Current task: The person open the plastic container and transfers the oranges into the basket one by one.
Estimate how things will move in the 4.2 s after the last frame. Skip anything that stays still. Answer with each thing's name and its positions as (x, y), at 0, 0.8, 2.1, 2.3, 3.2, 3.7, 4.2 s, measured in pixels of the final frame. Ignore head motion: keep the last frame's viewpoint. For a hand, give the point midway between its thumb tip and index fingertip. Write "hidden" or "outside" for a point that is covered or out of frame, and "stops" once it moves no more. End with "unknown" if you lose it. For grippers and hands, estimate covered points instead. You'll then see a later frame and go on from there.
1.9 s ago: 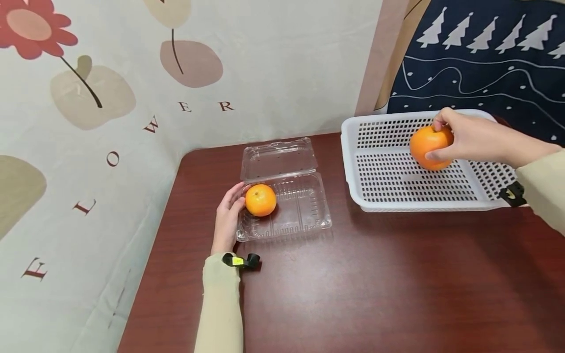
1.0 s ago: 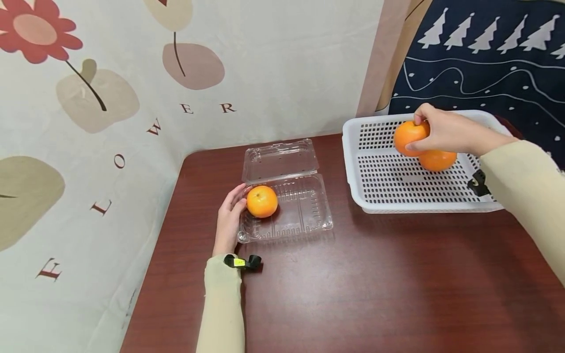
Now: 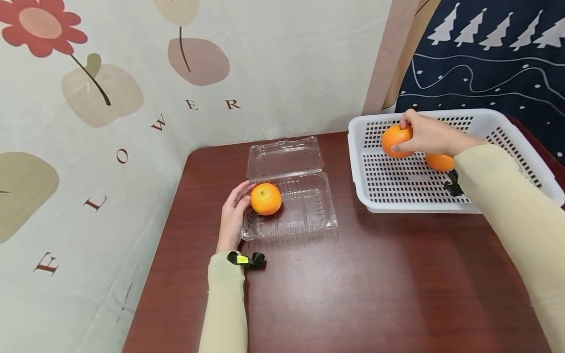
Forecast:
orange: (398, 141) (390, 150) (387, 157) stops
right hand: (390, 139) (382, 148) (378, 154) (377, 154) (382, 155) stops

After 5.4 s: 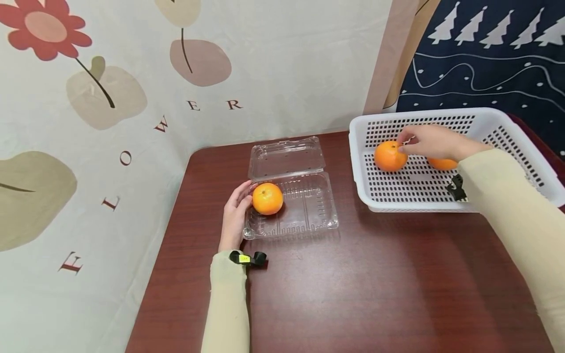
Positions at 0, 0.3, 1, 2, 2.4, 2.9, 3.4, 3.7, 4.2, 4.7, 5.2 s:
right hand: (392, 147) (392, 144) (382, 145) (353, 163) (343, 169) (328, 174) (313, 183) (307, 184) (298, 187) (286, 185) (287, 182)

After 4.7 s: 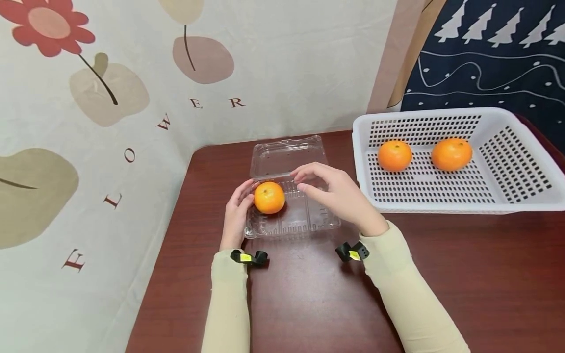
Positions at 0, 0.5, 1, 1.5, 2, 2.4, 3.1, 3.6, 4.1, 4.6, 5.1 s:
right hand: (288, 185) (289, 182) (288, 184) (273, 196) (265, 201) (264, 202) (260, 205) (261, 206) (262, 208) (264, 212) (263, 215)

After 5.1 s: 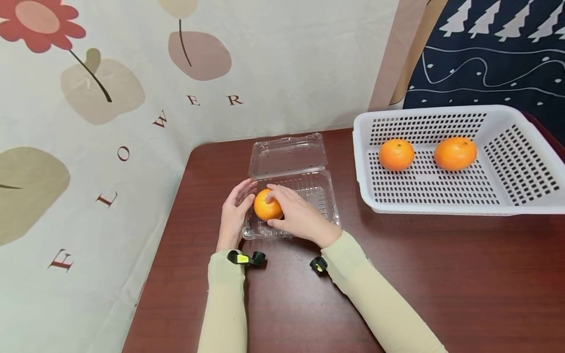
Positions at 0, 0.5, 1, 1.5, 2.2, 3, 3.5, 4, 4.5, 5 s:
right hand: (260, 214) (261, 215) (262, 215) (262, 215) (264, 216) (265, 216) (264, 217) (265, 216) (263, 210) (261, 203)

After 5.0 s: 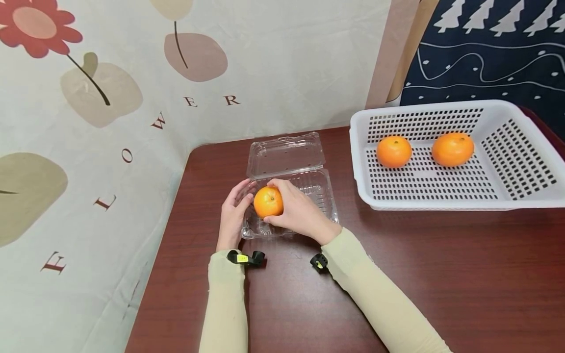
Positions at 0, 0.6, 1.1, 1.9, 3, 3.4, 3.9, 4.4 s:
orange: (268, 203) (270, 201) (271, 199) (279, 190) (284, 182) (286, 181) (289, 177) (297, 171)
right hand: (259, 203) (259, 202) (259, 200) (265, 190) (269, 182) (271, 181) (275, 176) (283, 170)

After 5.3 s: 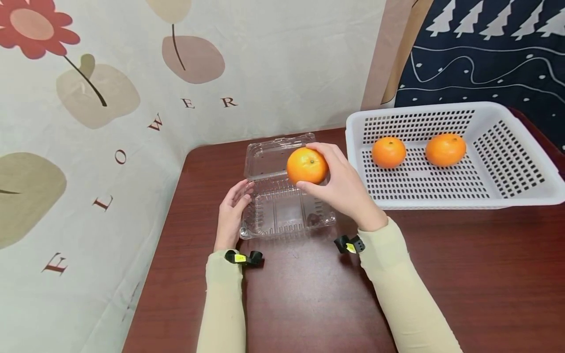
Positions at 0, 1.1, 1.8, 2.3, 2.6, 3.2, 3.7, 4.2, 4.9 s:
orange: (307, 167) (330, 165) (350, 162) (367, 159) (374, 160) (384, 160) (404, 156) (417, 154) (423, 151)
right hand: (294, 165) (319, 162) (336, 159) (355, 155) (363, 155) (372, 156) (390, 153) (401, 151) (408, 151)

